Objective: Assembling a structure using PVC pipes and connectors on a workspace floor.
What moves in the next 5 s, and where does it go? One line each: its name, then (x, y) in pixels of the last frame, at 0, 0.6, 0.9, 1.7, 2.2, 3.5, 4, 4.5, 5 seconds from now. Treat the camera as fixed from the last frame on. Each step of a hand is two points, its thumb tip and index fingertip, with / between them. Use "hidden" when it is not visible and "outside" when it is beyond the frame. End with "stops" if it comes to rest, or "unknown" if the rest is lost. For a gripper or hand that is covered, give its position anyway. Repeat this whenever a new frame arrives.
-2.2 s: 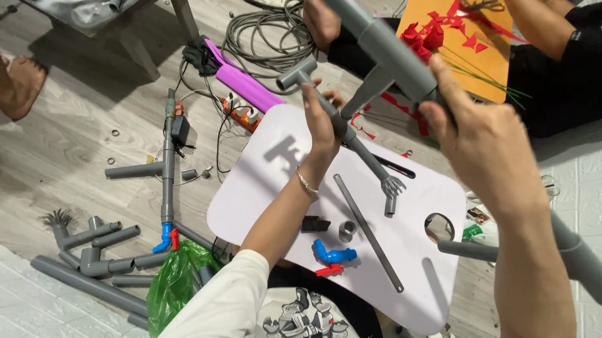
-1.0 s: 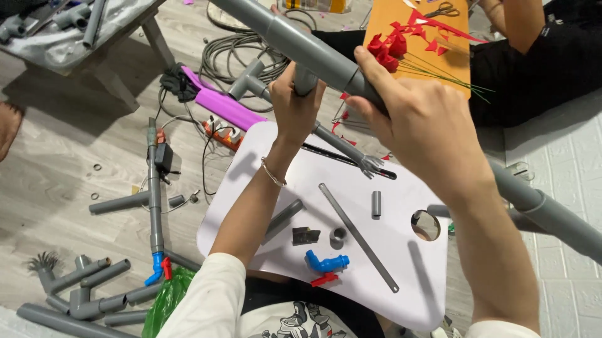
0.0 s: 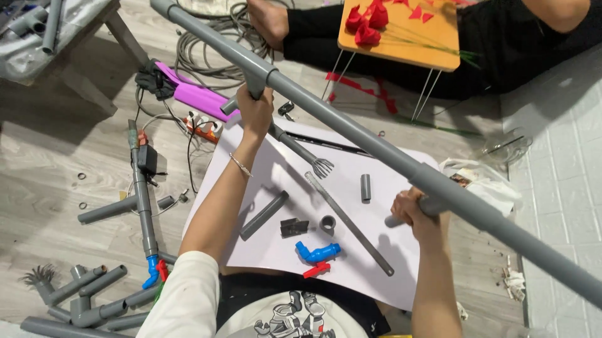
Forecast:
long gray PVC pipe assembly with branches: (348, 129) (346, 145) (347, 139) (338, 143) (339, 141) (335, 104) (342, 125) (364, 121) (370, 120)
left hand: (266, 80)/(267, 100) (264, 100)/(264, 117) (275, 103)/(271, 123) (267, 107)/(266, 123) (270, 106)/(267, 125) (282, 151)/(264, 131) (281, 156)/(270, 138) (296, 133)/(288, 119) (299, 138)/(294, 130)
right hand: (401, 192)/(413, 216) (393, 199)/(404, 217) (393, 202)/(400, 213) (381, 207)/(379, 215) (380, 208)/(376, 213) (421, 167)/(420, 163) (416, 175)/(418, 175) (428, 159)/(429, 156) (412, 164)/(415, 160)

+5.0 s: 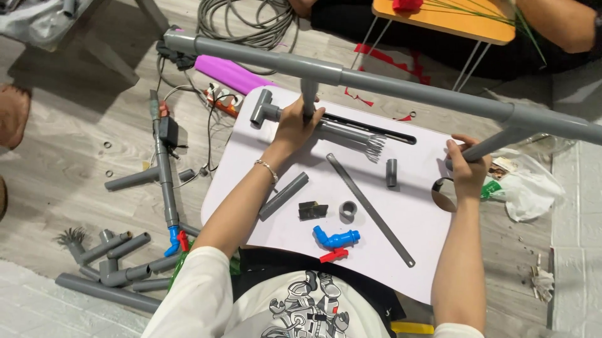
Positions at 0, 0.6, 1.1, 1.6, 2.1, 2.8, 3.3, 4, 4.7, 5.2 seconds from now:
left hand: (323, 110)/(317, 101) (323, 131)/(314, 110) (325, 129)/(314, 111) (328, 121)/(310, 118) (325, 117)/(311, 117) (329, 130)/(311, 117) (328, 130)/(311, 118) (333, 134)/(314, 122) (329, 123)/(312, 118) (325, 118)/(310, 117)
right hand: (449, 143)/(452, 137) (457, 142)/(454, 144) (459, 140)/(457, 144) (458, 144)/(463, 134) (454, 143)/(456, 135) (464, 137)/(456, 140) (463, 139)/(455, 140) outside outside (282, 7)/(288, 27)

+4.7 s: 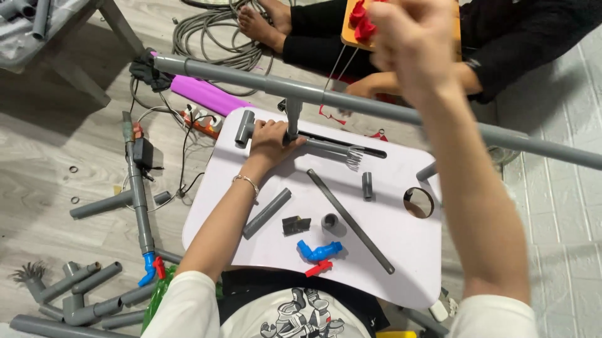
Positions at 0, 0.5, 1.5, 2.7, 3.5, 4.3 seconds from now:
long gray PVC pipe assembly with branches: (376, 109) (379, 107) (387, 96) (383, 107) (391, 106) (387, 99)
left hand: (307, 140)/(290, 135) (303, 135)/(289, 134) (305, 153)/(305, 139) (311, 146)/(308, 120) (312, 144)/(309, 116) (280, 124)/(298, 128)
right hand: (377, 13)/(397, 31) (266, 33)/(272, 50) (302, 80)/(307, 65) (289, 111)/(296, 97) (299, 101)/(303, 91) (306, 92)/(314, 82)

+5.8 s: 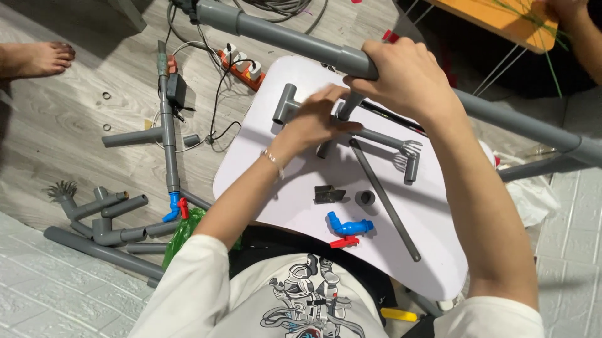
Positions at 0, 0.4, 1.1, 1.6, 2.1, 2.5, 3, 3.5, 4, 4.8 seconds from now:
long gray PVC pipe assembly with branches: (461, 103) (454, 104) (460, 100) (439, 112) (437, 125) (438, 122) (433, 112) (418, 132) (425, 134) (427, 135)
left hand: (361, 127)/(349, 97) (362, 101)/(362, 107) (365, 95)/(354, 109) (361, 106)/(362, 105) (357, 107)/(353, 112) (359, 98)/(343, 115) (349, 100)/(337, 120) (345, 104)/(327, 123) (357, 120)/(336, 76) (340, 119)/(312, 95)
right hand: (356, 83)/(372, 70) (358, 21)/(368, 14) outside (402, 98)/(412, 112) (531, 230)/(524, 242) (465, 196)/(483, 190) (489, 192)/(507, 182) (475, 208)/(481, 209) (473, 212)/(473, 217) (471, 209)/(468, 212)

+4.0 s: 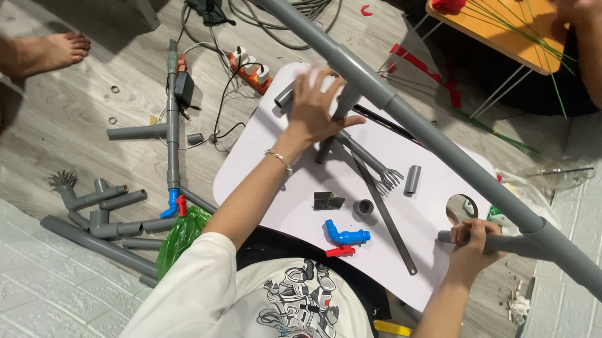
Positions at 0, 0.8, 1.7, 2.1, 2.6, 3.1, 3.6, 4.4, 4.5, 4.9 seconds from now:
long gray PVC pipe assembly with branches: (433, 141) (435, 141) (435, 140) (436, 142) (442, 143) (462, 152) (463, 152) (454, 144) stops
left hand: (367, 122)/(349, 78) (350, 121)/(323, 95) (350, 120)/(327, 101) (363, 118)/(358, 99) (378, 97)/(369, 73) (395, 105)/(390, 104) (395, 102)/(387, 106) (381, 94)/(359, 117) (380, 93)/(356, 117) (376, 94)/(355, 119)
right hand: (476, 222)/(476, 226) (475, 218)/(470, 221) (471, 218)/(467, 221) (469, 219)/(469, 220) (473, 222)/(473, 223) (496, 226)/(493, 231) (499, 225)/(495, 228) (487, 216)/(475, 221) stops

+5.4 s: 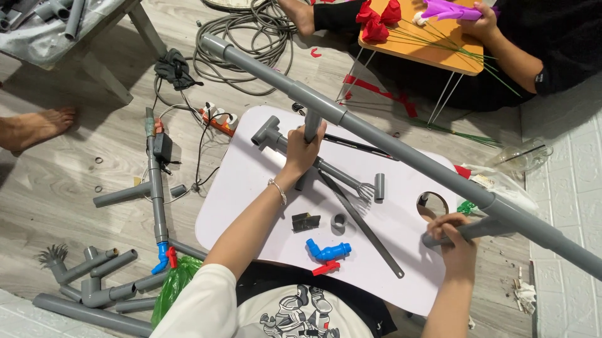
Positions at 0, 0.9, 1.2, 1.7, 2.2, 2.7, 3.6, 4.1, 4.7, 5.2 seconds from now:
long gray PVC pipe assembly with branches: (400, 153) (373, 171) (377, 170) (372, 171) (373, 172) (375, 172) (462, 130) (522, 136) (501, 129) (494, 126)
left hand: (324, 125)/(314, 148) (316, 124)/(304, 144) (317, 125)/(307, 144) (314, 126)/(304, 144) (314, 126)/(304, 144) (315, 125)/(304, 142) (318, 125)/(314, 114) (321, 129)/(320, 121) (324, 128)/(324, 128) (325, 128)/(325, 133)
right hand: (441, 228)/(442, 225) (432, 281)/(434, 248) (438, 274)/(439, 247) (413, 267)/(421, 262) (409, 258)/(415, 271) (407, 256)/(416, 277) (442, 253)/(446, 269) (456, 233)/(459, 252) (447, 193)/(439, 212) (440, 186)/(430, 205)

